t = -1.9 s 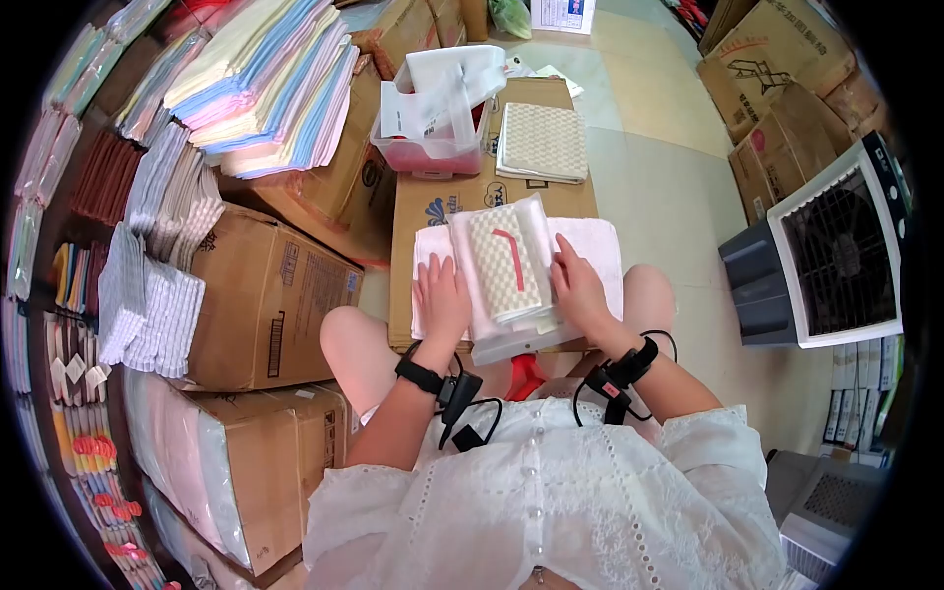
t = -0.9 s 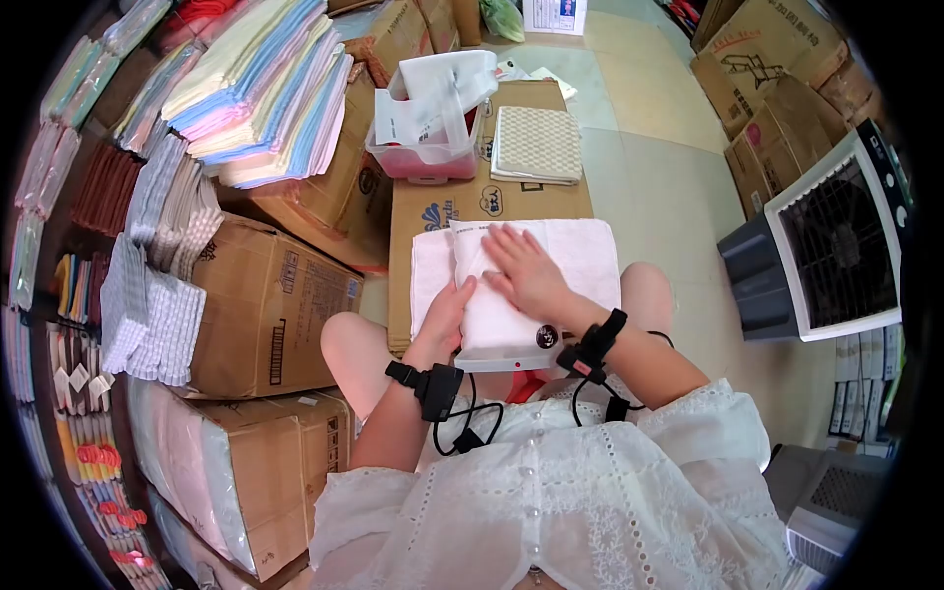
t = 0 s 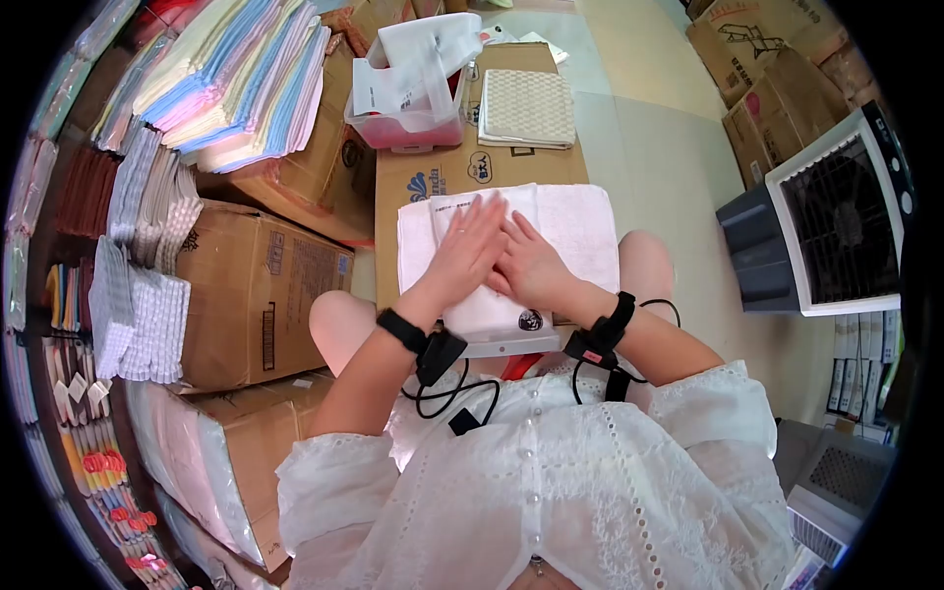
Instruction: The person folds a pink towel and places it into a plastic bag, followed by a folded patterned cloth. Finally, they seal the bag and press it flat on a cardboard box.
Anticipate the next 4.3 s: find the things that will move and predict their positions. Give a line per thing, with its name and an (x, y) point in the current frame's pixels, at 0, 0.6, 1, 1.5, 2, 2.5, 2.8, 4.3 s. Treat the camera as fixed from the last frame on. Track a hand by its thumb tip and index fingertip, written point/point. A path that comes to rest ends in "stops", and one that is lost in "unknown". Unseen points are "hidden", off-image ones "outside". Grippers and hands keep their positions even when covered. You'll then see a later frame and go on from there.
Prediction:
frosted plastic bag with folded towels inside: (491, 273) (490, 270) (490, 274) (493, 275) (495, 270) (486, 253) (532, 221) hidden
pink towel: (561, 243) (561, 243) (561, 243) (561, 243) (561, 243) (561, 243) (561, 243) (500, 246)
left hand: (493, 235)/(494, 197) (509, 252)/(509, 211) (533, 350)/(542, 308) (492, 233)/(474, 203) (453, 246)/(429, 223) (463, 230)/(468, 224) (515, 202)/(511, 184) (408, 251)/(403, 244)
right hand: (486, 269)/(483, 232) (506, 369)/(476, 343) (487, 228)/(476, 195) (492, 242)/(499, 206) (546, 238)/(552, 211) (532, 251)/(539, 222) (543, 216)/(545, 189) (591, 163)/(578, 168)

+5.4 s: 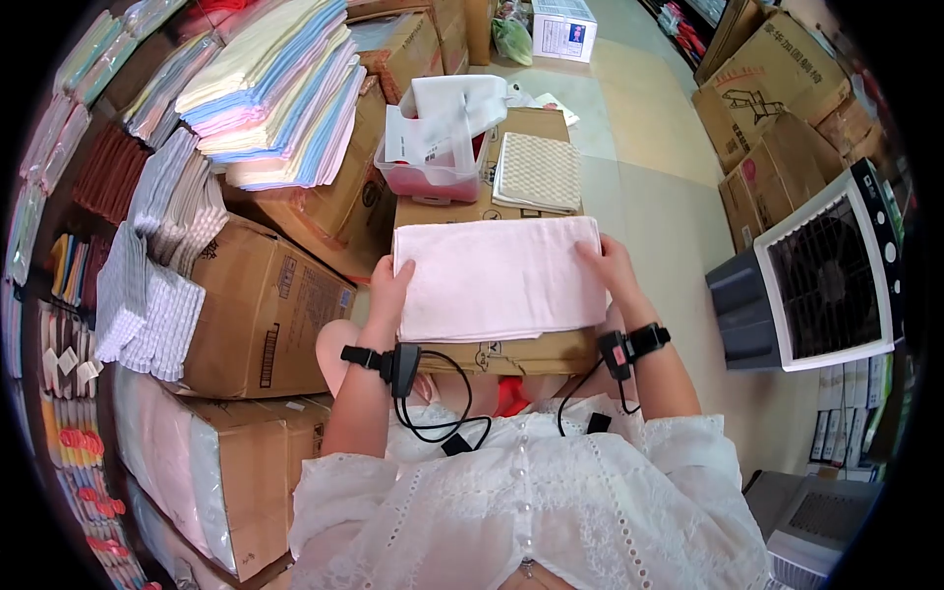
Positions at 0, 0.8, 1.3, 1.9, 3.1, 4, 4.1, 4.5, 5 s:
pink towel: (500, 277) (492, 283) (488, 287) (518, 284) (499, 285) (505, 287) (505, 288) (505, 287) (520, 280)
left hand: (412, 259)/(410, 257) (406, 262)/(408, 263) (404, 284)/(400, 283) (486, 288)/(478, 278) (495, 326)/(490, 299) (458, 331)/(459, 317) (461, 329)/(459, 319) (474, 328)/(475, 314) (492, 351)/(490, 304)
right hand: (577, 246)/(580, 243) (576, 267)/(579, 278) (571, 286)/(572, 280) (570, 290)/(571, 281) (445, 232)/(460, 226) (457, 239)/(466, 231) (464, 239)/(471, 232) (458, 235)/(463, 223) (450, 280)/(447, 245)

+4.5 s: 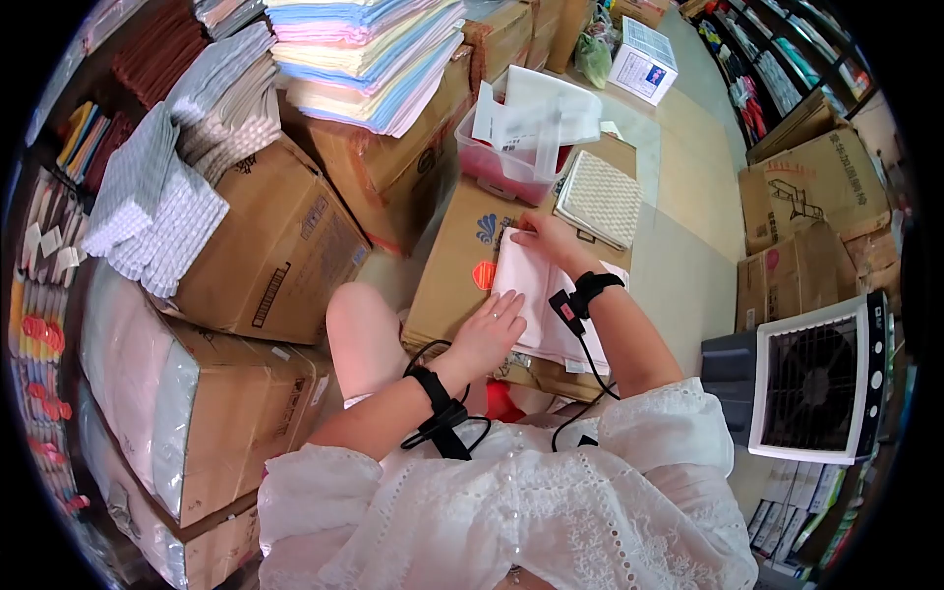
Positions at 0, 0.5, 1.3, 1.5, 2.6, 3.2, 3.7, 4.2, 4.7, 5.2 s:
pink towel: (543, 299) (599, 289) (612, 311) (632, 318) (576, 323) (559, 304) (575, 297) (587, 295) stops
left hand: (510, 332)/(514, 319) (520, 359)/(531, 313) (513, 358)/(535, 321) (558, 295)/(569, 259) (546, 248)/(546, 260) (538, 247)/(526, 242) (521, 236)/(524, 230) (557, 297)/(576, 271) (524, 238)/(522, 225) (547, 278)/(547, 239)
right hand: (516, 234)/(522, 224) (498, 277)/(504, 241) (594, 246)/(594, 232) (624, 280)/(630, 269) (542, 279)/(561, 251) (536, 306)/(552, 270) (510, 348)/(510, 312) (516, 369)/(517, 328) (559, 245)/(557, 231) (548, 238)/(550, 236)

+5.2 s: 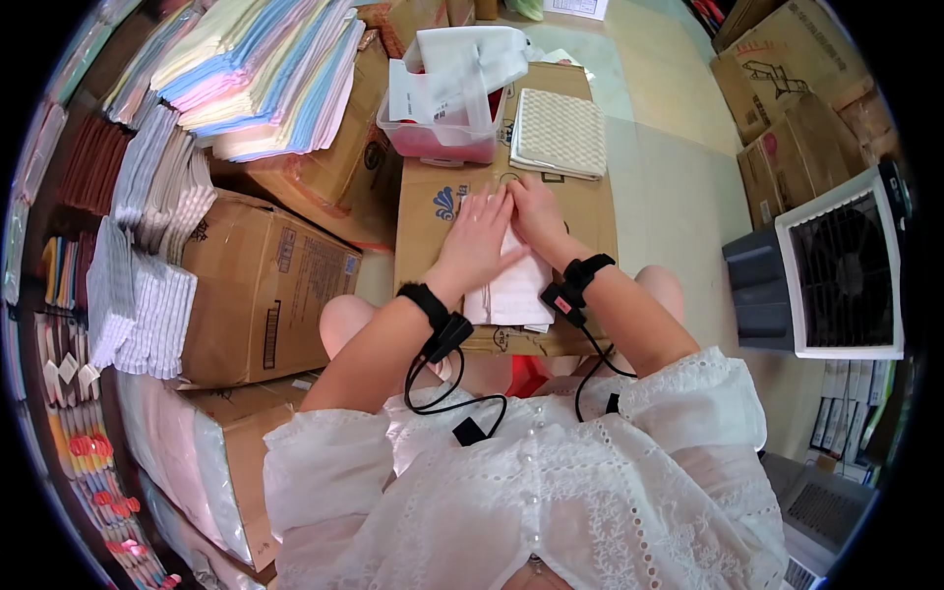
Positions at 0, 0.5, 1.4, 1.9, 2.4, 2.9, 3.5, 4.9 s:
pink towel: (509, 268) (531, 250) stops
beige checkered cloth: (559, 133) (559, 133) (556, 133) (594, 155) (502, 257) (500, 266) (504, 251) (511, 243)
left hand: (516, 238)/(503, 196) (527, 286)/(519, 214) unknown
right hand: (507, 194)/(509, 190) (538, 185)/(533, 175) (591, 138)/(603, 134) (628, 145)/(619, 128) (517, 352)/(498, 319) (539, 357)/(515, 310) (568, 276)/(561, 247) (577, 179)/(572, 183)

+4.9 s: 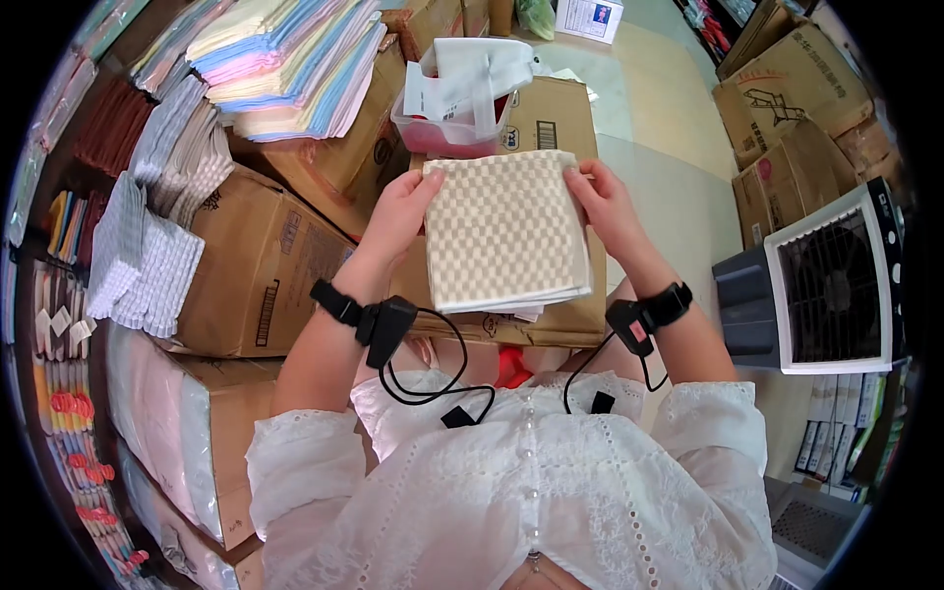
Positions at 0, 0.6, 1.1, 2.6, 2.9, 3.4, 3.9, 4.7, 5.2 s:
beige checkered cloth: (506, 232) (505, 245) (508, 258) (492, 221) (501, 217) (476, 273) (480, 311) (503, 247) (503, 248)
left hand: (441, 175)/(450, 186) (462, 220)/(469, 225) (457, 246)/(465, 237) (453, 226)/(456, 205) (482, 209)/(485, 182) (453, 233)/(473, 232) (491, 275)/(497, 262) (491, 277)/(486, 270) (488, 272)/(470, 287)
right hand: (568, 173)/(564, 179) (543, 218)/(543, 221) (549, 243)/(540, 238) (575, 198)/(566, 187) (513, 222)/(501, 183) (488, 295)/(478, 275) (513, 282)/(516, 254) (482, 178)/(492, 177) (475, 186)/(493, 184)

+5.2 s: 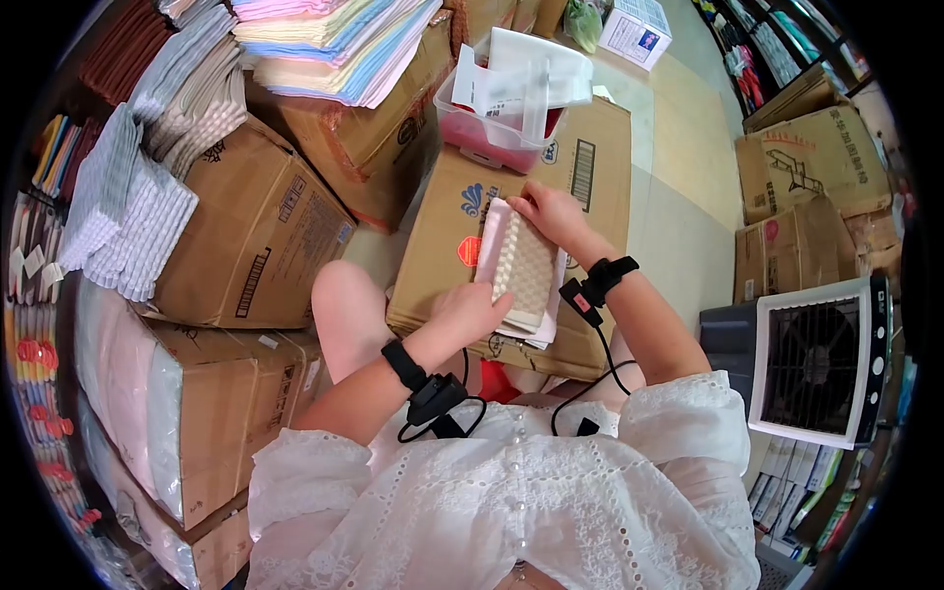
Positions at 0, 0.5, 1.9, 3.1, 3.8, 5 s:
pink towel: (494, 246) (516, 270) (526, 274) (538, 325) stops
beige checkered cloth: (525, 267) (449, 226) (466, 223) (526, 249) (526, 263) (526, 278)
left hand: (508, 291)/(482, 300) (436, 237)/(446, 241) (514, 297)/(499, 287) (515, 267)/(511, 251) (510, 277)/(498, 253) (522, 340)/(535, 276)
right hand: (511, 197)/(527, 197) (532, 208)/(525, 192) (538, 223)/(545, 210) (550, 221)/(541, 211) (544, 224)/(554, 207) (508, 226)/(506, 199)

